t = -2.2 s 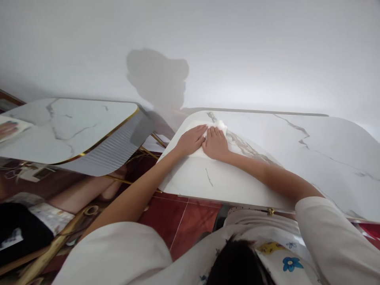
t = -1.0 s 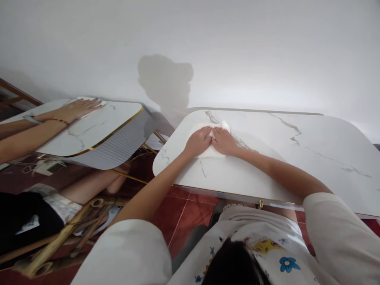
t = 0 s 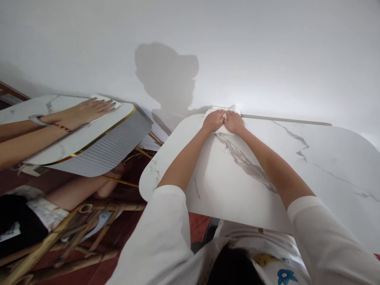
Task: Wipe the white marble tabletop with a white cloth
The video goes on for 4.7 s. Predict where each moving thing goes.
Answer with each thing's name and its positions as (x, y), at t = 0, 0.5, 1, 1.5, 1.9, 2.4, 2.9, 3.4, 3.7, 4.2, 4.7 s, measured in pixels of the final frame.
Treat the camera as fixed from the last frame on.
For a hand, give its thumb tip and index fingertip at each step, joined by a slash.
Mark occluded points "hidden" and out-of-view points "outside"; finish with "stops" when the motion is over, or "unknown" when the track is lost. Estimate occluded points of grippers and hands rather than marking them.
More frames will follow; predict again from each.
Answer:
white cloth: (223, 120) (222, 132) (206, 167) (219, 188) (228, 156) (231, 125) (245, 122) (239, 143) (232, 169) (247, 188) (253, 142)
left hand: (222, 117)/(225, 112) (221, 129)/(225, 122) (204, 165)/(211, 151) (218, 186)/(224, 167) (228, 153)/(232, 142) (230, 123)/(233, 116) (245, 119)/(248, 113) (239, 141)/(242, 131) (231, 168)/(234, 153) (248, 187)/(250, 169) (255, 140)/(256, 131)
right hand: (225, 118)/(226, 111) (223, 131)/(226, 122) (206, 171)/(211, 153) (220, 192)/(223, 170) (230, 156)/(231, 143) (232, 125)/(233, 117) (247, 121)/(248, 113) (242, 145)/(244, 133) (234, 172)/(237, 155) (252, 193)/(250, 171) (257, 143)/(257, 132)

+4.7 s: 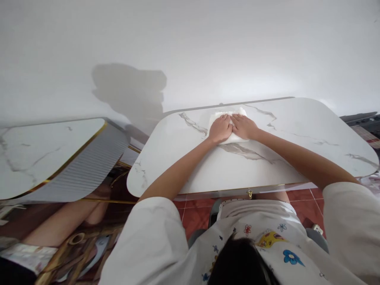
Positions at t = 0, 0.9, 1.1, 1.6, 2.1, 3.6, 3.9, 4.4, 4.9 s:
white cloth: (229, 126) (239, 108) (240, 117) (244, 158) (263, 158) (259, 108) (262, 122) (264, 157) (291, 153)
left hand: (230, 123)/(230, 115) (239, 107)/(240, 101) (241, 115)/(240, 108) (245, 155)/(244, 141) (264, 157)/(261, 142) (262, 106)/(260, 100) (264, 120)/(261, 111) (268, 157)/(266, 141) (296, 153)/(293, 138)
right hand: (232, 125)/(231, 116) (243, 108)/(241, 101) (244, 117)/(242, 108) (249, 157)/(244, 141) (269, 158)/(261, 143) (262, 107)/(259, 100) (266, 120)/(262, 112) (271, 157)/(263, 139) (298, 155)/(291, 136)

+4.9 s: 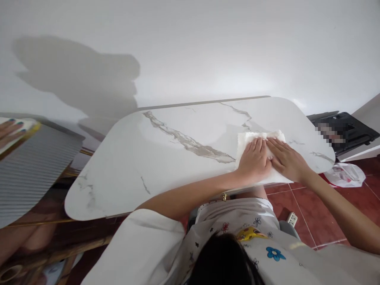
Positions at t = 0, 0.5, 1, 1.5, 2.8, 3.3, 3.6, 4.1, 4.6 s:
white cloth: (263, 154) (246, 123) (243, 107) (252, 114) (268, 137) (252, 109) (254, 105) (262, 113) (274, 147)
left hand: (267, 155)/(266, 140) (249, 122)/(246, 112) (246, 105)/(244, 98) (256, 112)/(252, 103) (273, 137)/(269, 124) (256, 107)/(252, 99) (259, 103)/(255, 95) (267, 112)/(263, 102) (282, 149)/(277, 133)
right hand: (270, 156)/(263, 138) (252, 121)/(247, 112) (250, 103)/(246, 100) (259, 111)/(255, 104) (276, 134)/(269, 125) (259, 104)/(253, 99) (262, 101)/(257, 96) (271, 110)/(266, 103) (285, 146)/(278, 134)

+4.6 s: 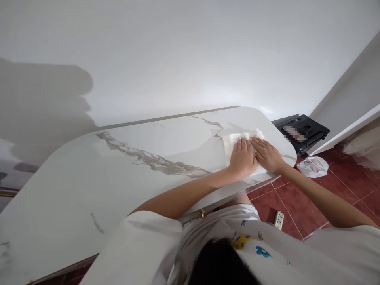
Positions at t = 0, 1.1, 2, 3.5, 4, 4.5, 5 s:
white cloth: (246, 154) (239, 123) (240, 115) (275, 142) (254, 119) (245, 112) (211, 117)
left hand: (253, 154)/(247, 140) (243, 120)/(238, 112) (246, 113)/(240, 106) (282, 143)/(274, 130) (259, 118)/(255, 110) (250, 112)/(246, 105) (214, 117)/(212, 109)
right hand: (256, 151)/(248, 141) (246, 118)/(240, 113) (249, 112)/(243, 107) (283, 139)/(274, 130) (261, 116)/(256, 111) (252, 110)/(248, 105) (218, 113)/(213, 109)

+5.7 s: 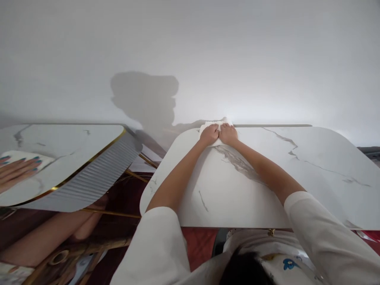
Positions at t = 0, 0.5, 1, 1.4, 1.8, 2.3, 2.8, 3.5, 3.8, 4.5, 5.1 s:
white cloth: (217, 133) (193, 133) (180, 149) (164, 178) (164, 194) (185, 180) (191, 146) (205, 132) (211, 136) (199, 177) (217, 187)
right hand: (220, 130)/(221, 128) (195, 132)/(200, 126) (180, 149)/(186, 139) (164, 178)/(171, 162) (166, 196)/(172, 177) (186, 181)/(189, 165) (191, 147)/(195, 138) (207, 131)/(208, 125) (212, 135)/(213, 128) (201, 181)/(204, 164) (221, 189)/(221, 171)

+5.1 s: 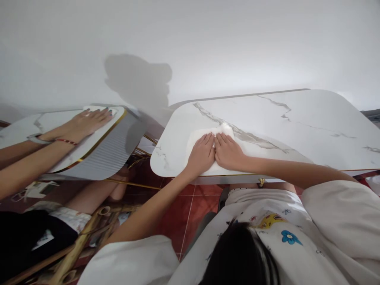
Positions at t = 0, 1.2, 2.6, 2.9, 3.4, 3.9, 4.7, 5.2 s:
white cloth: (212, 150) (219, 102) (219, 153) (239, 154) (240, 125) (233, 104) (247, 103) (249, 130)
left hand: (213, 146)/(216, 134) (219, 100)/(221, 94) (218, 151)/(220, 138) (238, 153)/(239, 140) (241, 121)/(242, 113) (234, 100)/(235, 95) (248, 100)/(250, 94) (250, 129)/(250, 119)
right hand: (215, 151)/(214, 137) (222, 100)/(221, 94) (222, 155)/(221, 139) (243, 156)/(239, 141) (244, 124)/(242, 115) (236, 102)/(235, 96) (250, 101)/(249, 95) (254, 132)/(251, 120)

